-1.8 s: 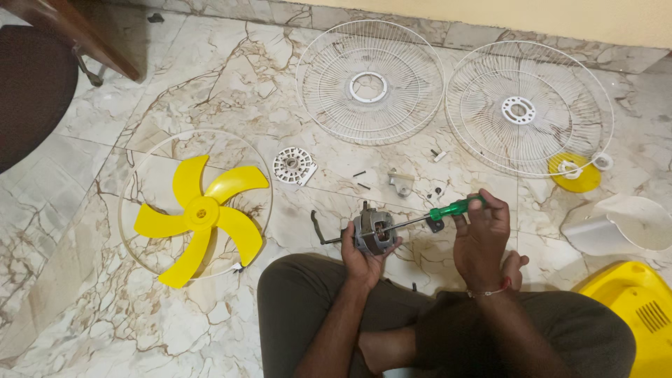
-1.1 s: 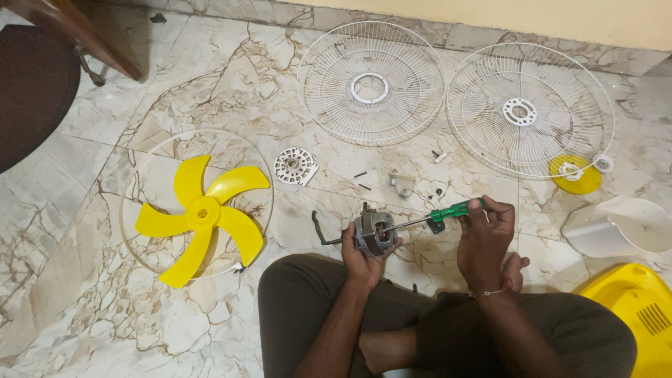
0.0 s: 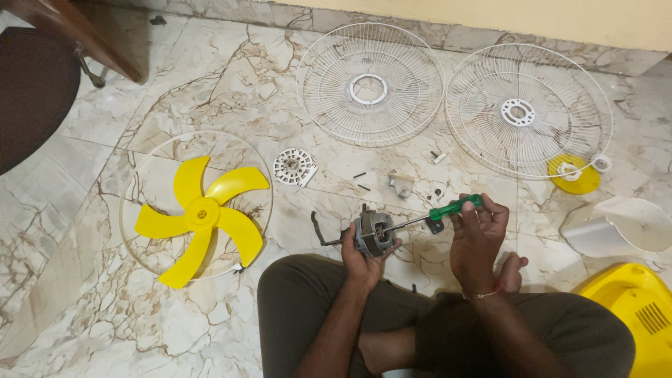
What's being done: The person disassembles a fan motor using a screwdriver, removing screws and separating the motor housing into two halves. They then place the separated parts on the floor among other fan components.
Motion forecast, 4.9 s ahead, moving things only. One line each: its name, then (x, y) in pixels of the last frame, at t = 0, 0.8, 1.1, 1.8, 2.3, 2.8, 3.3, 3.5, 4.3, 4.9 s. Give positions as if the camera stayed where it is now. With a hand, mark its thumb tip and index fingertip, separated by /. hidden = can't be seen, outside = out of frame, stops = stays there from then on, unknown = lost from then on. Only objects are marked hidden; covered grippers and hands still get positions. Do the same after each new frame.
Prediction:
grey metal fan motor: (373, 232) (378, 230) (378, 231) (378, 231) (378, 231) (379, 232) (383, 234) stops
green-handled screwdriver: (436, 213) (441, 212) (442, 214) (442, 214) (442, 215) (442, 213) (470, 217) (433, 237) (424, 242) (424, 242)
left hand: (349, 224)/(374, 219) (359, 226)/(373, 219) (359, 225)/(373, 219) (361, 225)/(374, 219) (360, 225)/(373, 220) (362, 227)/(372, 221) (364, 228)/(378, 222) (367, 229)/(378, 224) stops
right hand: (469, 207)/(483, 198) (481, 205)/(488, 193) (481, 202)/(490, 195) (480, 203)/(489, 192) (481, 203)/(491, 197) (483, 205)/(487, 193) (454, 215)/(445, 215) (410, 236)/(412, 235) (400, 244)/(400, 238) (399, 247)/(399, 233)

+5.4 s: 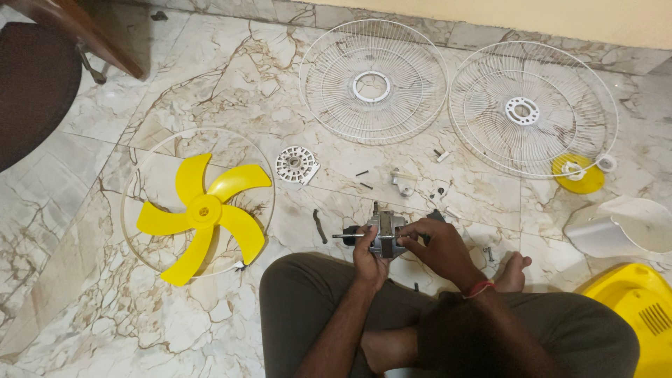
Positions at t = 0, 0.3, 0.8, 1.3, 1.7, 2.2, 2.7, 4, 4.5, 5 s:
grey metal fan motor: (387, 234) (387, 234) (386, 233) (382, 232) (370, 233) (371, 232) (373, 233) (375, 239) stops
green-handled screwdriver: (426, 239) (426, 239) (432, 236) (440, 228) (408, 197) (414, 200) (420, 203) (432, 212) (433, 211) (435, 217)
long dark screw: (401, 236) (401, 236) (404, 234) (406, 226) (384, 195) (360, 176) stops
left hand: (370, 228)/(377, 224) (370, 228)/(377, 223) (368, 227)/(375, 223) (365, 227)/(373, 222) (349, 230)/(363, 221) (351, 228)/(354, 219) (357, 223)/(359, 217) stops
right hand: (401, 242)/(401, 235) (401, 243)/(401, 236) (407, 239)/(408, 232) (416, 231)/(416, 225) (391, 196)/(393, 194) (368, 179)/(370, 178) (410, 193)/(409, 175) (458, 202)/(464, 193) (455, 202)/(465, 194) (454, 202)/(464, 204)

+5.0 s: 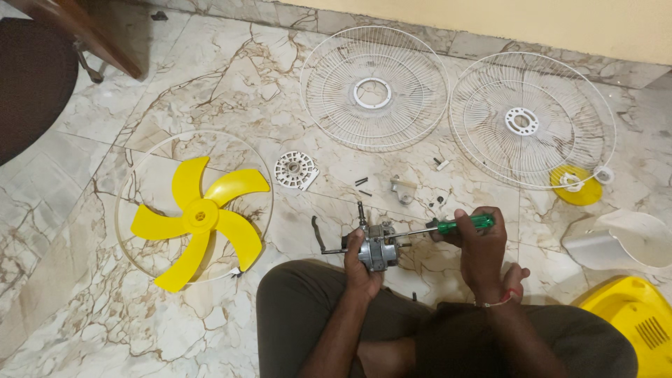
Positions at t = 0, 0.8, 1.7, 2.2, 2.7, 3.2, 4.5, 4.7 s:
right hand: (460, 213)/(469, 215) (466, 216)/(483, 209) (468, 219)/(482, 209) (467, 218)/(476, 205) (472, 214)/(479, 208) (473, 216)/(480, 208) (478, 222)/(485, 214) (483, 218)/(488, 216)

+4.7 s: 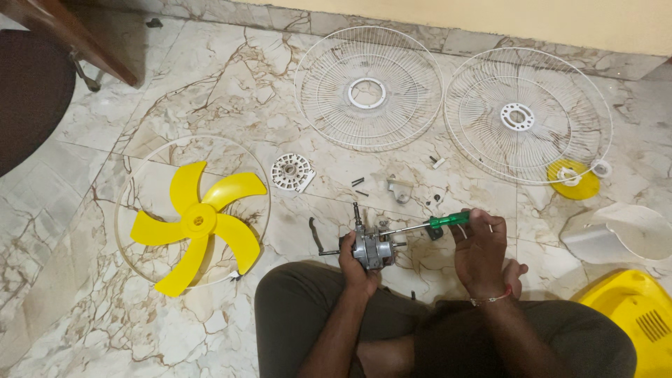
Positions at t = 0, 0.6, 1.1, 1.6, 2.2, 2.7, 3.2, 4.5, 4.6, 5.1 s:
left hand: (350, 231)/(362, 230) (351, 232)/(364, 230) (350, 231)/(368, 230) (351, 232)/(368, 230) (353, 233)/(365, 233) (353, 232)/(367, 231) (374, 235)/(372, 230) (354, 230)/(367, 228) stops

